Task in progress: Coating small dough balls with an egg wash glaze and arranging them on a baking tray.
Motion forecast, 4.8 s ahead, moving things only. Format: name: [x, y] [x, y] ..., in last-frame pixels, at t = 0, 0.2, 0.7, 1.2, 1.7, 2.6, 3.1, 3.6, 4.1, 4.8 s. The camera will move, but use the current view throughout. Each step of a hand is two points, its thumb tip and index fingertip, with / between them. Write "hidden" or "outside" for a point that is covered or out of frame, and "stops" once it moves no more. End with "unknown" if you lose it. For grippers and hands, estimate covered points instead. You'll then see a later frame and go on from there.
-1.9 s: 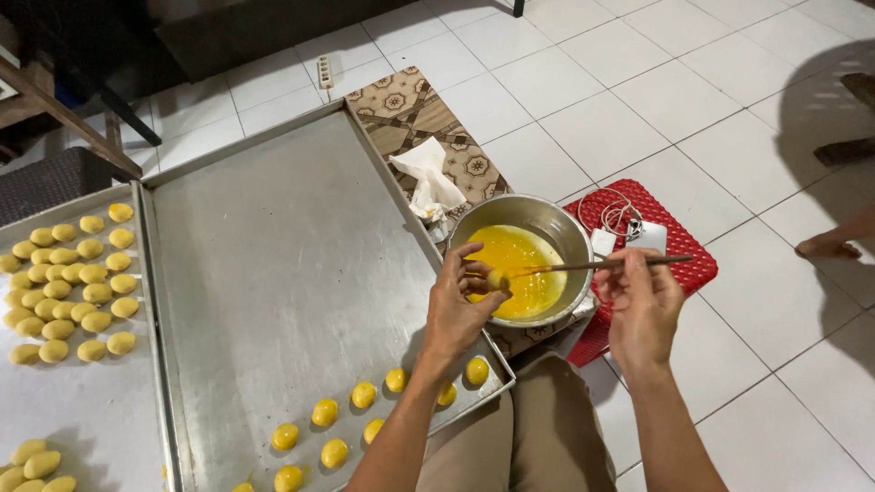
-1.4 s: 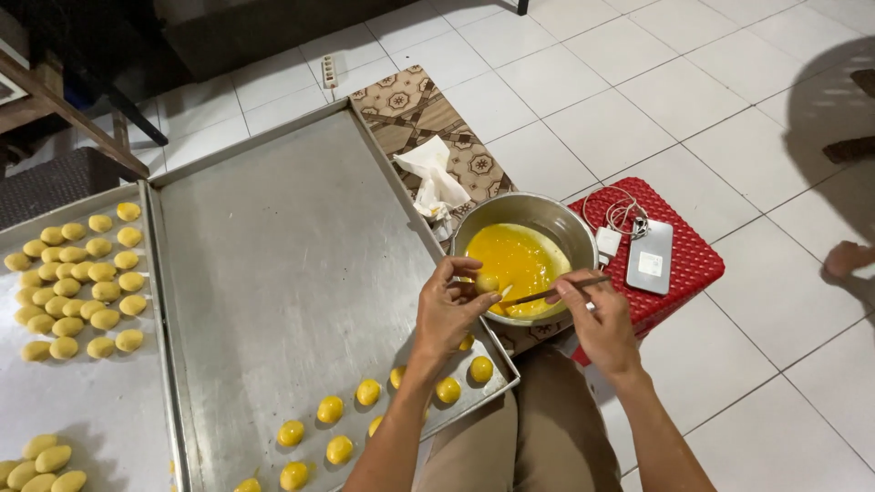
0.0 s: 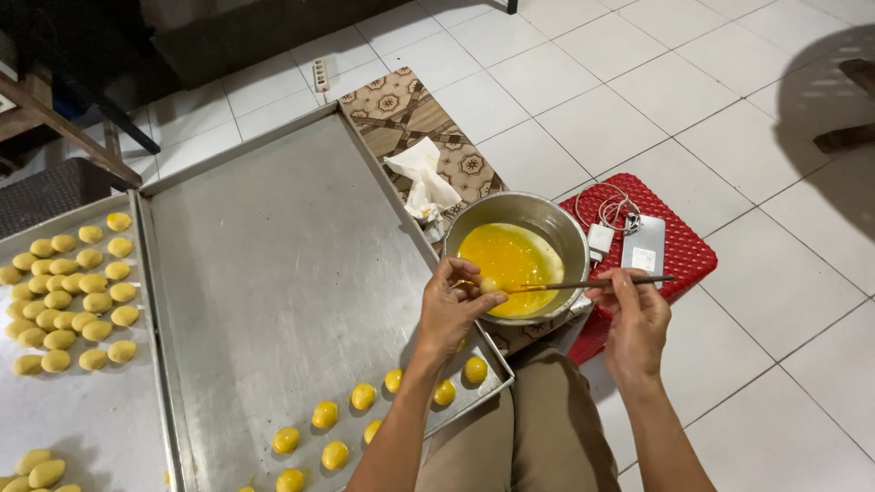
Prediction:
thin wooden-handled brush: [591, 284] [595, 278] [604, 286] [599, 283] [553, 292] [601, 284] [548, 285] [585, 283] [587, 283] [598, 283]
left hand: [506, 298]/[478, 272] [505, 295]/[478, 273] [508, 294]/[482, 276] [483, 282]/[475, 271] [481, 288]/[461, 260] [500, 290]/[466, 254] [488, 288]/[461, 253] [495, 294]/[467, 255] [502, 290]/[480, 256] [485, 287]/[472, 259]
right hand: [623, 273]/[604, 276] [626, 269]/[605, 273] [635, 278]/[608, 281] [626, 275]/[601, 278] [561, 282]/[549, 290] [635, 279]/[614, 278] [547, 288]/[544, 305] [623, 279]/[605, 279] [620, 277]/[600, 275] [635, 278]/[613, 277]

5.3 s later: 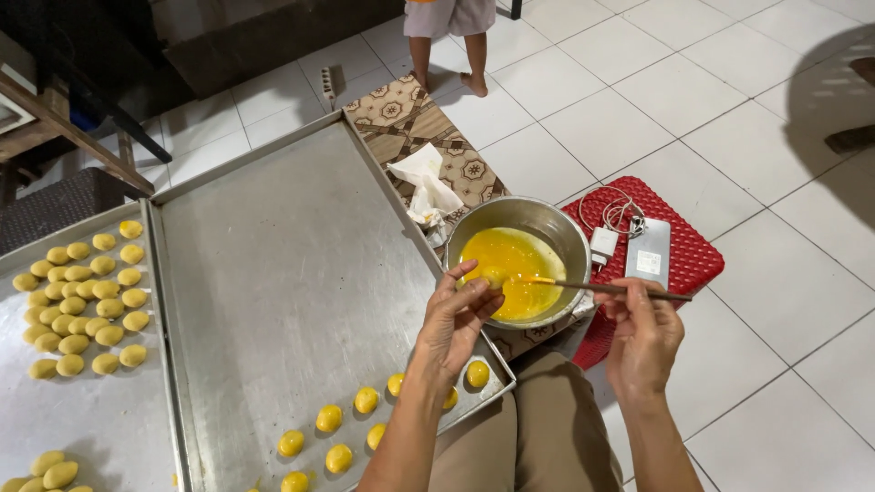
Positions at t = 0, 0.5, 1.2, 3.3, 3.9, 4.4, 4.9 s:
thin wooden-handled brush: [604, 288] [602, 283] [596, 286] hidden hidden [548, 275] [542, 284]
small yellow dough ball: [492, 277] [491, 273] [486, 267] [250, 466] stops
left hand: [483, 285]/[471, 261] [476, 277]/[476, 264] [476, 275]/[468, 259] [236, 477]/[235, 430] outside outside outside

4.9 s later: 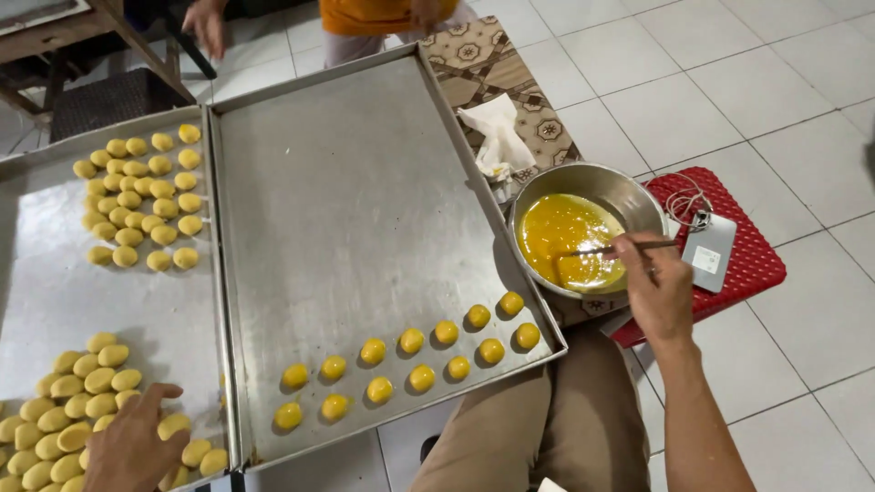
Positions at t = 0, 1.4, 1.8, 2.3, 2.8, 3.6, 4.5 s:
thin wooden-handled brush: [615, 249] [676, 245] [665, 252] [613, 253] [677, 253] [674, 256] [609, 260]
small yellow dough ball: [174, 426] [561, 245] [557, 245] [540, 246] [564, 250] [564, 251] [551, 247]
left hand: [177, 437]/[174, 396] [566, 263]/[551, 205] [563, 264]/[543, 209] [549, 263]/[526, 216] [570, 267]/[559, 232] [569, 271]/[553, 220] [562, 266]/[546, 219]
right hand: [619, 248]/[610, 243] [715, 237]/[694, 240] [703, 245]/[682, 244] [631, 244]/[617, 250] [716, 246]/[693, 245] [716, 250]/[695, 249] [618, 255]/[607, 255]

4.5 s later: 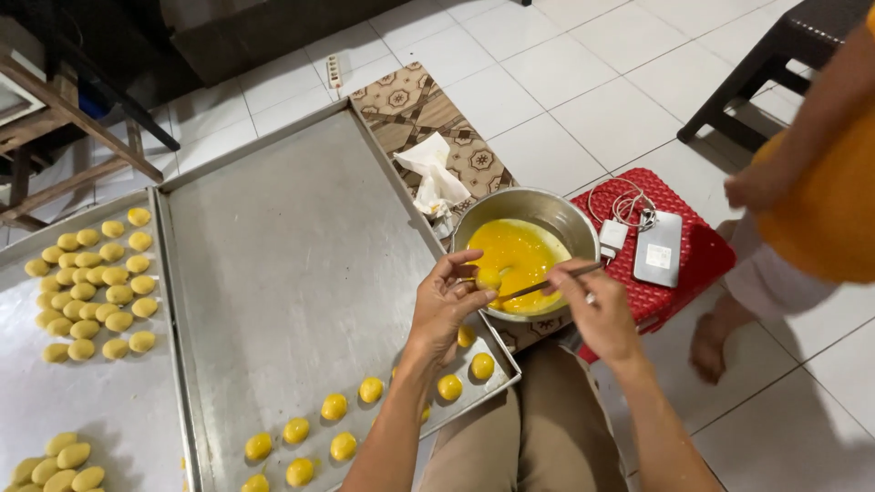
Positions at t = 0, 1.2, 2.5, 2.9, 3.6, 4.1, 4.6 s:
thin wooden-handled brush: [550, 283] [612, 281] [600, 287] [582, 284] [611, 281] [613, 286] [588, 286]
small yellow dough ball: [488, 280] [499, 283] [485, 266] [483, 271] [503, 265] [499, 263] [487, 263]
left hand: [500, 299]/[480, 253] [492, 286]/[484, 256] [483, 276]/[465, 244] [481, 279]/[462, 243] [502, 275]/[475, 239] [499, 274]/[475, 239] [489, 275]/[466, 241]
right hand: [556, 277]/[547, 278] [645, 272]/[623, 274] [620, 281]/[602, 283] [597, 274]/[581, 278] [651, 276]/[628, 275] [645, 283]/[623, 283] [604, 278]/[587, 281]

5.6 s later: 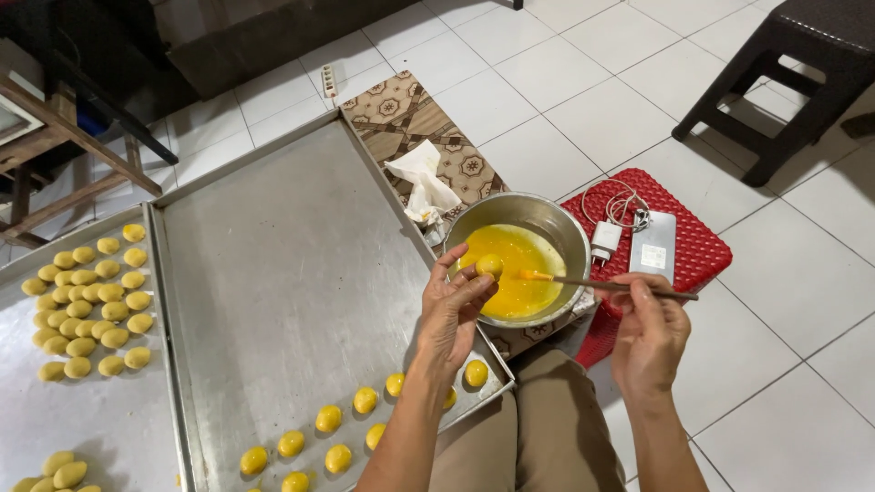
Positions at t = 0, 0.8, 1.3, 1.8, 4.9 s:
small yellow dough ball: [488, 267] [489, 274] [284, 381] [276, 390] [444, 315]
left hand: [488, 278]/[462, 246] [484, 287]/[468, 255] [267, 412]/[259, 360] [257, 412]/[251, 374] [281, 467]/[294, 406]

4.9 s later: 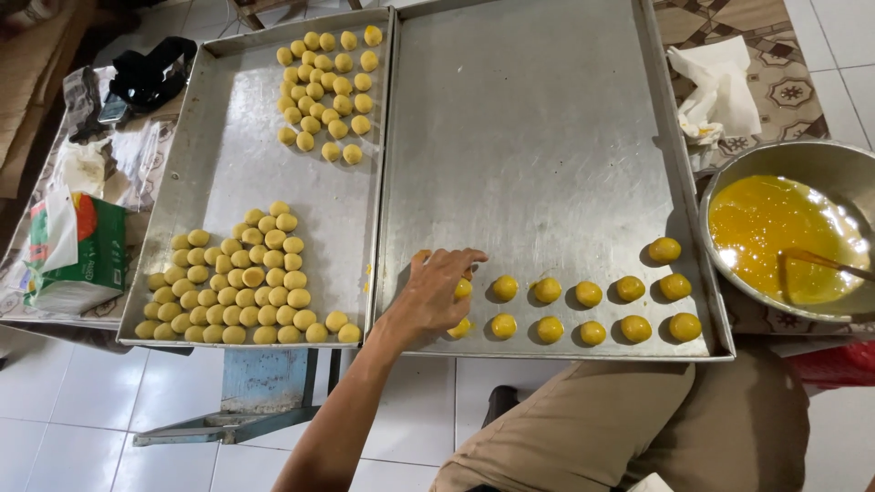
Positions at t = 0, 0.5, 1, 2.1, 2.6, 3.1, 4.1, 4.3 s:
thin wooden-handled brush: hidden hidden outside outside [855, 257] [796, 229] outside outside
small yellow dough ball: [336, 321] [336, 321] [336, 321] [336, 321] hidden hidden [378, 260] [412, 224]
left hand: [458, 305]/[483, 260] [494, 306]/[525, 259] [531, 305]/[561, 254] [617, 309]/[651, 253] [367, 270]/[372, 242] [339, 314]/[341, 292] [367, 256]/[372, 250] [397, 215]/[406, 209]

